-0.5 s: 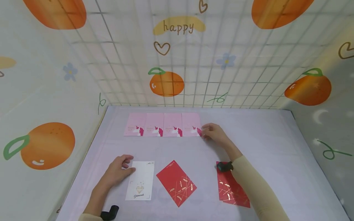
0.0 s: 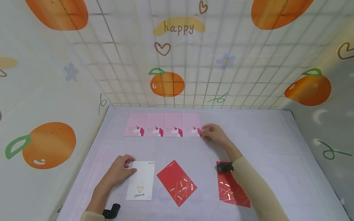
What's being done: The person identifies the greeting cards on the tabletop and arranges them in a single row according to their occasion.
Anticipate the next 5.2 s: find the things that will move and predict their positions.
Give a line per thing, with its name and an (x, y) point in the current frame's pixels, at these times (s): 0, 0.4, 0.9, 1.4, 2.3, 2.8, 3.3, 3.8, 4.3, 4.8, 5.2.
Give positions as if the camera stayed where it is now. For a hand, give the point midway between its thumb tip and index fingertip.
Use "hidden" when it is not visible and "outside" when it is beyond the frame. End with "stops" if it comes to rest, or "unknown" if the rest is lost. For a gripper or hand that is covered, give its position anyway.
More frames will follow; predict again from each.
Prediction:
white greeting card with diamond: (141, 180) (141, 180) (141, 180) (141, 180) (142, 181) (147, 176) (158, 166) (165, 158) (166, 158) stops
left hand: (134, 165) (134, 165) (133, 164) (133, 163) (133, 163) (138, 159) (146, 149) (151, 143) stops
right hand: (201, 129) (200, 130) (196, 133) (189, 140) (183, 152) (182, 154) (182, 156) (178, 162) stops

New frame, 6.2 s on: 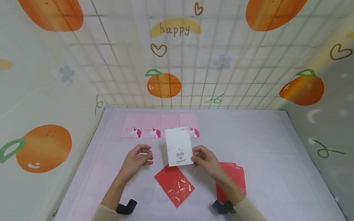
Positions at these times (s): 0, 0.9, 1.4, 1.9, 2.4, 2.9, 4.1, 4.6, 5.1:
white greeting card with diamond: (179, 147) (197, 132) (204, 124) (209, 121) (209, 119) (209, 122) (209, 126) stops
red greeting card with gold pattern: (175, 184) (175, 184) (175, 184) (175, 184) (173, 184) (174, 183) (172, 178) stops
left hand: (150, 150) (155, 165) (160, 174) (160, 179) (160, 178) (161, 172) (160, 164) stops
right hand: (189, 154) (207, 141) (213, 133) (216, 129) (217, 126) (218, 128) (220, 130) (219, 130) (211, 136)

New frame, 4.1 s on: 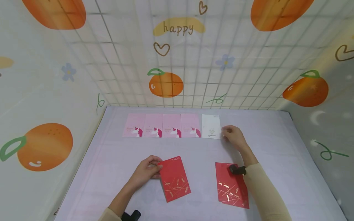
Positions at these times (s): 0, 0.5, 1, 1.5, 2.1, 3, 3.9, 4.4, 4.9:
red greeting card with gold pattern: (175, 179) (174, 178) (174, 176) (173, 174) (172, 172) (171, 165) (172, 166) (177, 161) (190, 149)
left hand: (161, 164) (161, 163) (161, 162) (159, 160) (158, 158) (155, 153) (155, 154) stops
right hand: (221, 130) (221, 130) (213, 136) (201, 149) (192, 160) (185, 166) (184, 167) (190, 163) (201, 154)

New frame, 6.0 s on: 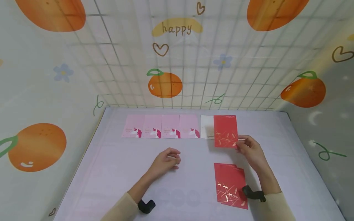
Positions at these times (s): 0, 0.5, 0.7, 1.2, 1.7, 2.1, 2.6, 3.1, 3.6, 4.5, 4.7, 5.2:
red greeting card with gold pattern: (226, 131) (234, 126) (235, 124) (234, 125) stops
red greeting card with gold pattern: (217, 177) (217, 177) (217, 177) (217, 177) (217, 177) (217, 177) (217, 177) (219, 177) (218, 172) (209, 162) (207, 161) (202, 156)
left hand: (179, 156) (194, 157) (201, 158) (213, 160) (214, 163) (215, 165) (215, 167) (216, 164) (213, 158) (196, 147) (193, 145) (188, 142)
right hand: (235, 139) (243, 133) (245, 131) (243, 130) (242, 132) (243, 133) (245, 133) (245, 133) (245, 133) (233, 137) (230, 139) (220, 145)

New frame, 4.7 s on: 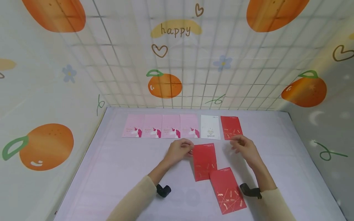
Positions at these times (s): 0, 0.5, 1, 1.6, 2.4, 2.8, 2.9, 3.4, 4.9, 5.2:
red greeting card with gold pattern: (205, 162) (200, 158) (196, 155) (196, 154) (196, 154) (196, 154) (196, 155) (196, 154) (216, 143) (226, 140)
left hand: (193, 146) (187, 142) (182, 140) (180, 139) (180, 140) (180, 140) (180, 140) (180, 139) (190, 149) (194, 155)
right hand: (229, 140) (220, 146) (211, 154) (206, 158) (205, 159) (206, 159) (206, 159) (206, 159) (227, 148) (235, 145)

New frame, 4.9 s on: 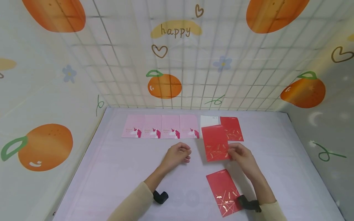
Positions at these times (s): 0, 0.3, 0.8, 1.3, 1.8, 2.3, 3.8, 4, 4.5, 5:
red greeting card with gold pattern: (216, 143) (225, 140) (240, 132) (248, 128) (253, 125) (254, 128) (251, 129) stops
red greeting card with gold pattern: (225, 192) (225, 192) (225, 192) (225, 192) (225, 192) (225, 192) (226, 191) (226, 190) (225, 184) (219, 179)
left hand: (189, 150) (194, 155) (203, 166) (209, 174) (211, 180) (209, 181) (212, 179) (212, 178) (211, 173) (206, 166)
right hand: (226, 148) (234, 145) (249, 137) (257, 133) (262, 129) (264, 133) (263, 133) (264, 133) (263, 134) (255, 135)

